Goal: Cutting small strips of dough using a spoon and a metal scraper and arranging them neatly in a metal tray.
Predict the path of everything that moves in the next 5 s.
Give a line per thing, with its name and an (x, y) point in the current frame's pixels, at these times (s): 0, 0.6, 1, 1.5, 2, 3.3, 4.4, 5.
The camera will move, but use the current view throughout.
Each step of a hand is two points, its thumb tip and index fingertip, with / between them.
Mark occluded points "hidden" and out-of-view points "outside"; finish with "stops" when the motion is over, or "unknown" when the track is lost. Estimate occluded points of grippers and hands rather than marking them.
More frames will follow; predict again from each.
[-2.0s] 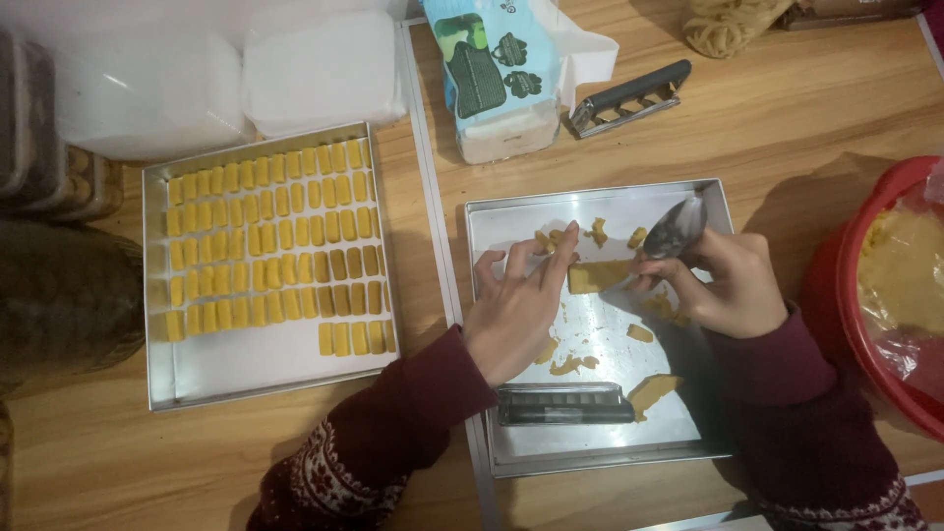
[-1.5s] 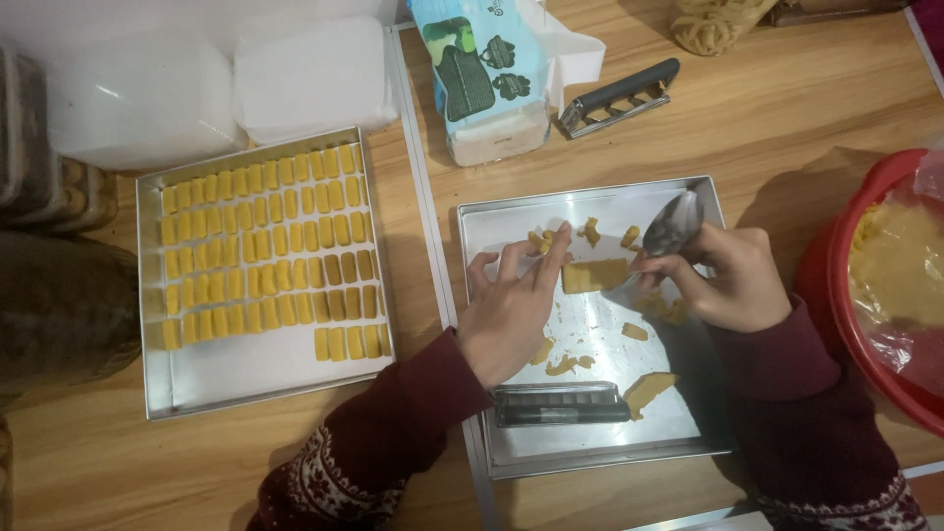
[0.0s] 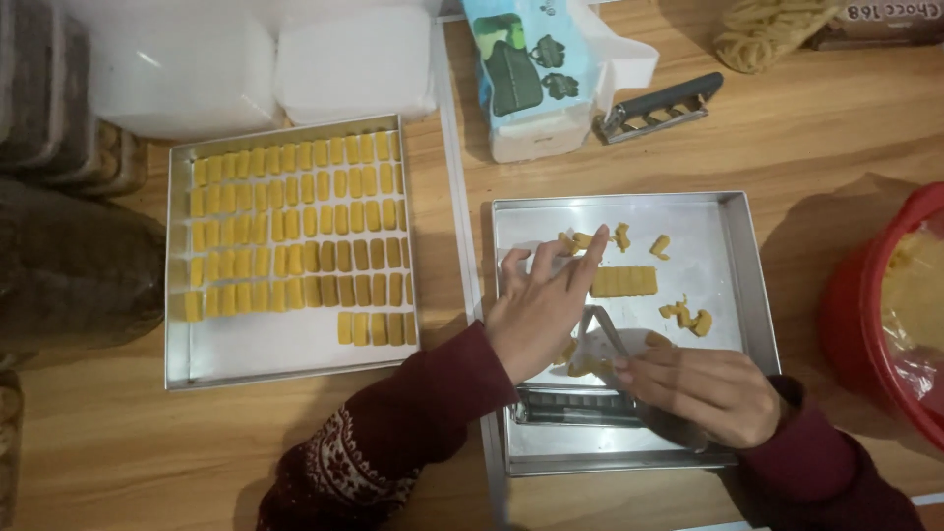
metal spoon: (634, 375) (669, 365) (733, 199) (659, 168) (643, 152) (619, 179) (613, 184) (612, 184)
left hand: (546, 304)/(604, 232) (535, 307)/(596, 227) (582, 301)/(592, 227) (592, 314)/(583, 217) (599, 306)/(605, 207) (589, 302)/(587, 202) stops
right hand: (641, 401)/(625, 378) (694, 381)/(671, 351) (712, 206)/(716, 169) (645, 168)/(661, 172) (622, 174)/(636, 162) (611, 191)/(624, 184) (607, 194)/(619, 188) (605, 195)/(616, 188)

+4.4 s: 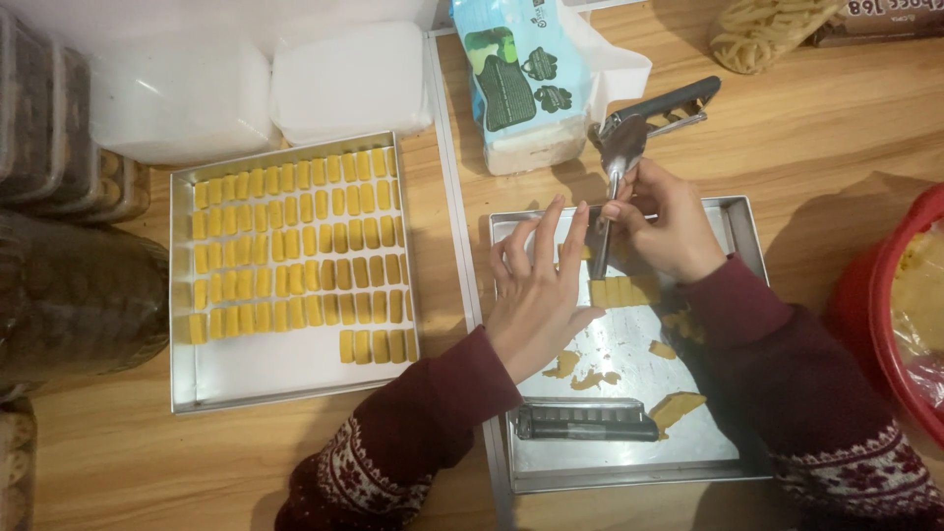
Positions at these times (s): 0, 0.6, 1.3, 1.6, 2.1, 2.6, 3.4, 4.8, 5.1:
metal spoon: (612, 192) (611, 192) (606, 196) (605, 197) (609, 199) (601, 211) (700, 187) (696, 243) (691, 241)
small yellow dough strip: (597, 294) (597, 294) (597, 294) (597, 294) (597, 298) (599, 306) (616, 266) (597, 274) (593, 276)
left hand: (590, 311)/(585, 211) (591, 310)/(585, 211) (590, 311)/(584, 211) (590, 311)/(583, 212) (600, 324)/(587, 213) (593, 323)/(590, 216) (627, 306)/(588, 237) (601, 288)/(597, 261) (607, 291)/(607, 254)
right hand: (606, 202)/(618, 196) (604, 203)/(615, 196) (604, 207)/(614, 198) (599, 211)/(609, 202) (601, 212)/(612, 206) (591, 225)/(602, 218) (686, 187)/(699, 188) (675, 231)/(694, 239) (674, 231)/(683, 242)

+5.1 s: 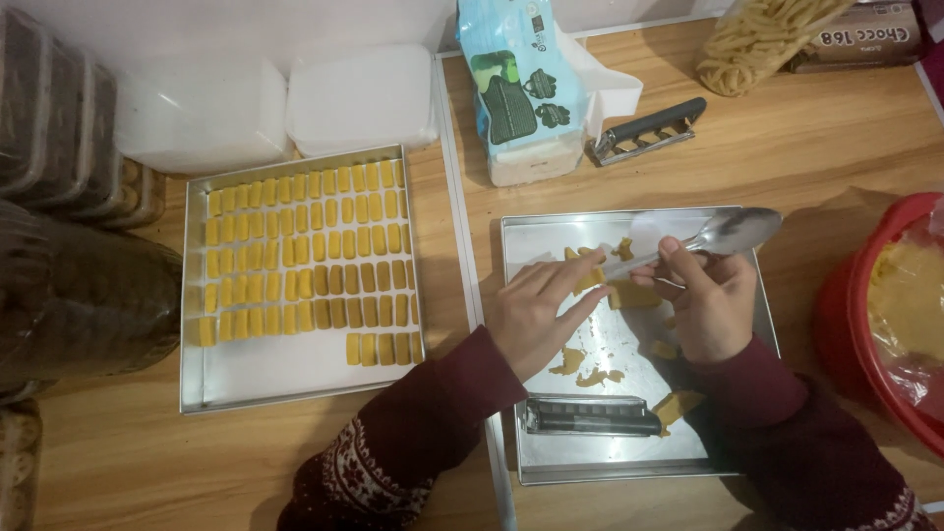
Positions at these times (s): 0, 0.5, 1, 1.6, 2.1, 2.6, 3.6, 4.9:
metal spoon: (680, 248) (685, 247) (687, 249) (694, 246) (699, 246) (692, 250) (711, 258) (684, 245)
right hand: (664, 238)/(673, 249) (668, 240)/(672, 245) (671, 241)/(667, 248) (679, 241)/(679, 245) (684, 238)/(688, 241) (676, 240)/(684, 242) (693, 244)/(696, 251) (664, 243)/(669, 249)

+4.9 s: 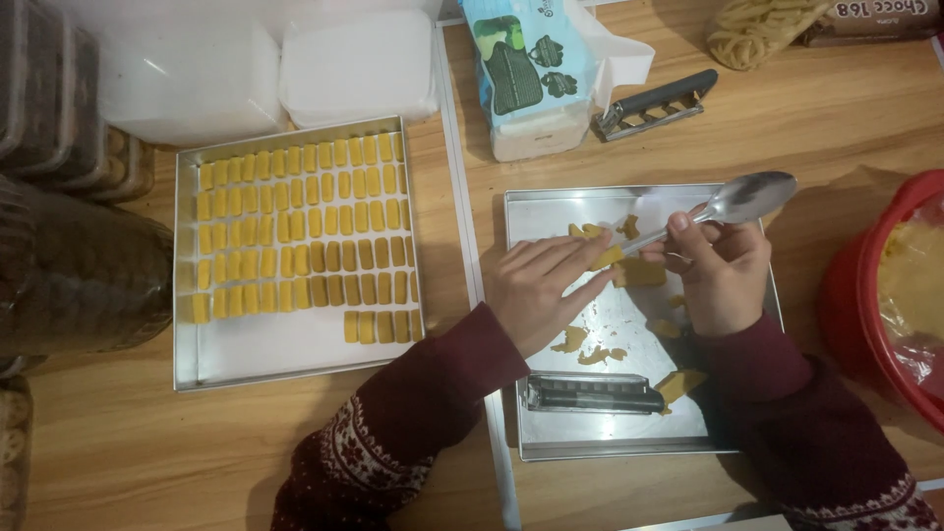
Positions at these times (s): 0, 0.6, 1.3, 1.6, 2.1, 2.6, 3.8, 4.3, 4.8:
metal spoon: (693, 220) (695, 224) (706, 216) (679, 237) (659, 248) (712, 225) (701, 214) (699, 217) (681, 227)
small yellow dough strip: (606, 258) (609, 262) (619, 257) (631, 308) (625, 329) (638, 286) (619, 251) (615, 258) (602, 266)
left hand: (614, 271)/(608, 238) (611, 272)/(618, 244) (624, 290)/(610, 237) (625, 338)/(650, 269) (627, 366)/(643, 313) (592, 262)/(603, 253) (620, 285)/(623, 255) (607, 279)/(610, 247) (607, 280)/(609, 256)
right hand: (673, 218)/(677, 224) (669, 220)/(676, 227) (689, 213)/(686, 224) (675, 225)/(674, 228) (655, 242)/(650, 247) (700, 218)/(703, 225) (688, 204)/(691, 212) (687, 211)/(686, 217) (670, 217)/(676, 223)

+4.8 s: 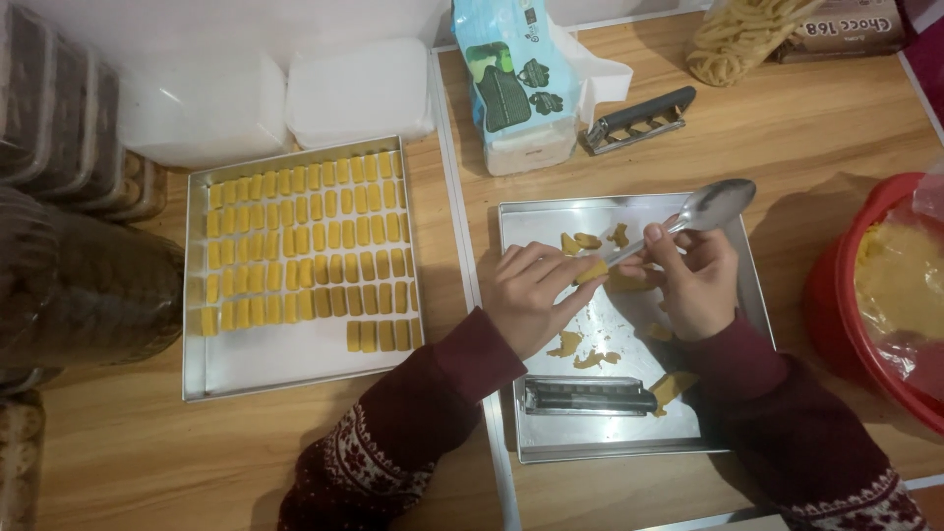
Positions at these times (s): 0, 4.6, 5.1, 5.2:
metal spoon: (665, 233) (702, 240) stops
small yellow dough strip: (592, 271) (329, 335) stops
left hand: (596, 284)/(596, 261) (327, 322)/(314, 339) (317, 324)/(316, 339) (320, 325)/(318, 342)
right hand: (654, 224)/(660, 229) (714, 259)/(702, 258) (704, 286)/(699, 258) (715, 272)/(709, 246)

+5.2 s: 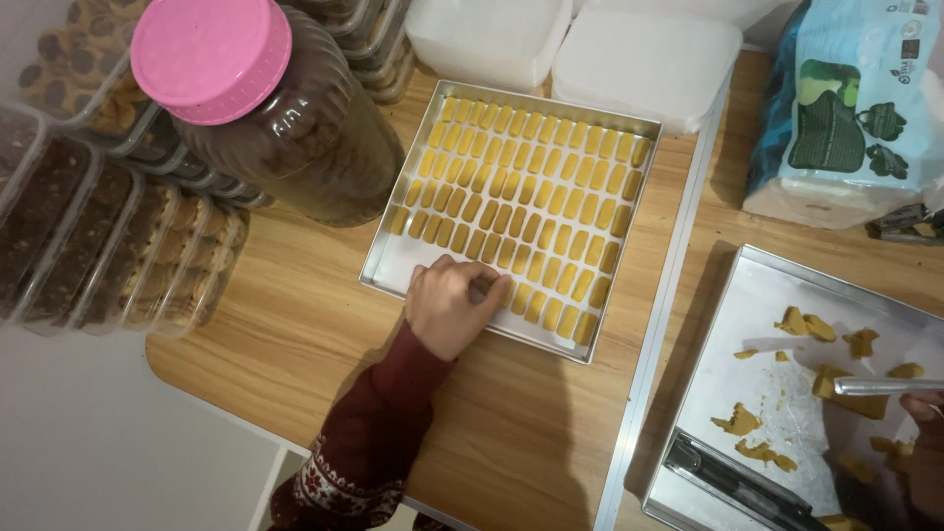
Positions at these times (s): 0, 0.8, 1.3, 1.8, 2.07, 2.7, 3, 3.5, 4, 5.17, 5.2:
metal spoon: (932, 386) outside outside outside outside outside outside outside (823, 497) (851, 488) (852, 488)
left hand: (509, 280)/(494, 293) (594, 326)/(594, 318) (756, 410)/(779, 414) (845, 416)/(874, 349) (838, 404)/(869, 336) (796, 351)/(870, 344) (773, 358)/(850, 348) (769, 356)/(834, 354) (779, 369)/(832, 360) (788, 372)/(831, 362) (787, 372)/(832, 360)
right hand: (921, 427)/(933, 396) outside outside outside outside outside outside outside (817, 528)/(799, 481) (840, 486)/(853, 471) (840, 482)/(855, 471)

